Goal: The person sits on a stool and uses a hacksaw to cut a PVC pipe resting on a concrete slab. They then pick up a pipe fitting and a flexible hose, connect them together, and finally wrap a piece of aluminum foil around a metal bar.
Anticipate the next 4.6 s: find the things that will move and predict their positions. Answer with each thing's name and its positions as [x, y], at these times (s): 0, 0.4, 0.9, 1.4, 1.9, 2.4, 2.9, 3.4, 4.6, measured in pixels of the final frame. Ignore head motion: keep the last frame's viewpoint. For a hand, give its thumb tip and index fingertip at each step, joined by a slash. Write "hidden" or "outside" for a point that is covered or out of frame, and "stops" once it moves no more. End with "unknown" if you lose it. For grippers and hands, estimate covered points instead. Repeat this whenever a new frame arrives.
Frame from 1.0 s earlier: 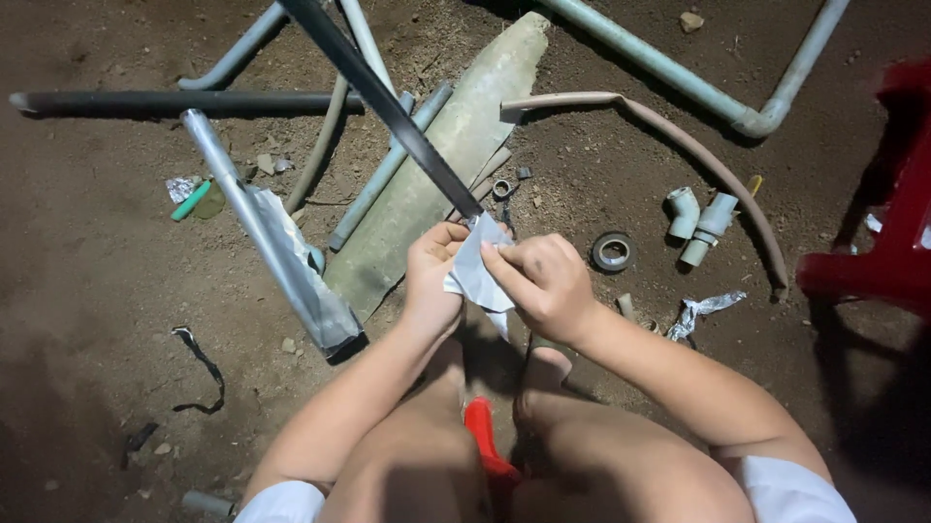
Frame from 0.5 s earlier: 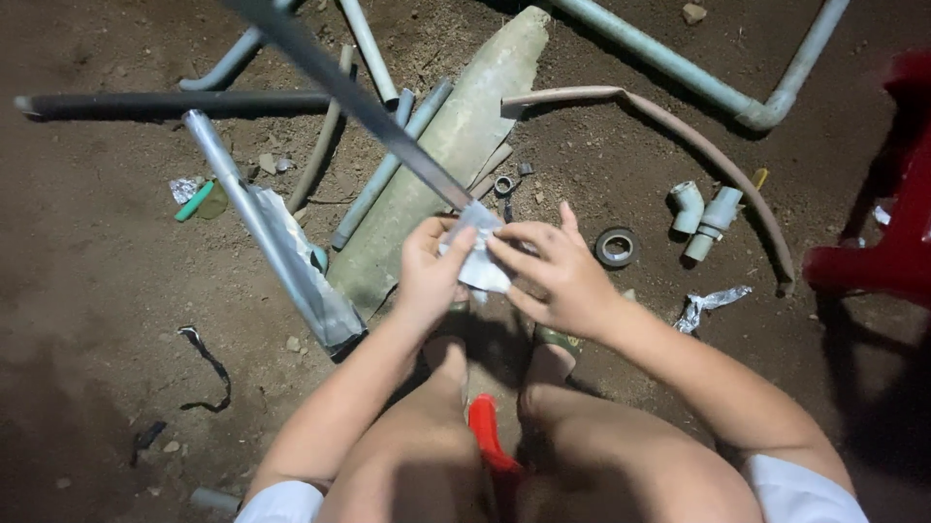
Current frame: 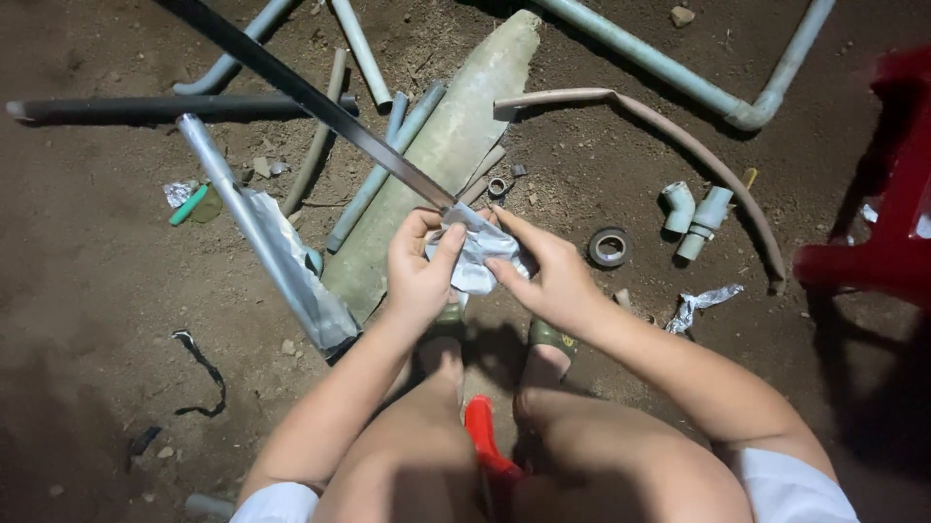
long dark flat metal bar (hacksaw blade): [346, 126] [343, 138] [366, 137] [354, 159] [384, 140] [378, 138] [412, 143] [448, 137] [437, 164]
piece of silver aluminum foil: [477, 251] [469, 254] [490, 269] [500, 298] [496, 274] [486, 250] [485, 260] [496, 246] [480, 241]
left hand: [467, 228]/[456, 226] [457, 231]/[447, 230] [477, 263]/[475, 265] [497, 289]/[500, 243] [496, 261]/[473, 254] [473, 231]/[456, 237] [457, 252]/[463, 222] [501, 234]/[488, 232] [489, 222]/[471, 250]
right hand: [492, 267]/[496, 211] [491, 262]/[491, 214] [509, 299]/[493, 259] [522, 358]/[502, 318] [495, 296]/[484, 304] [487, 263]/[478, 267] [499, 268]/[496, 301] [511, 235]/[495, 275] [505, 243]/[504, 261]

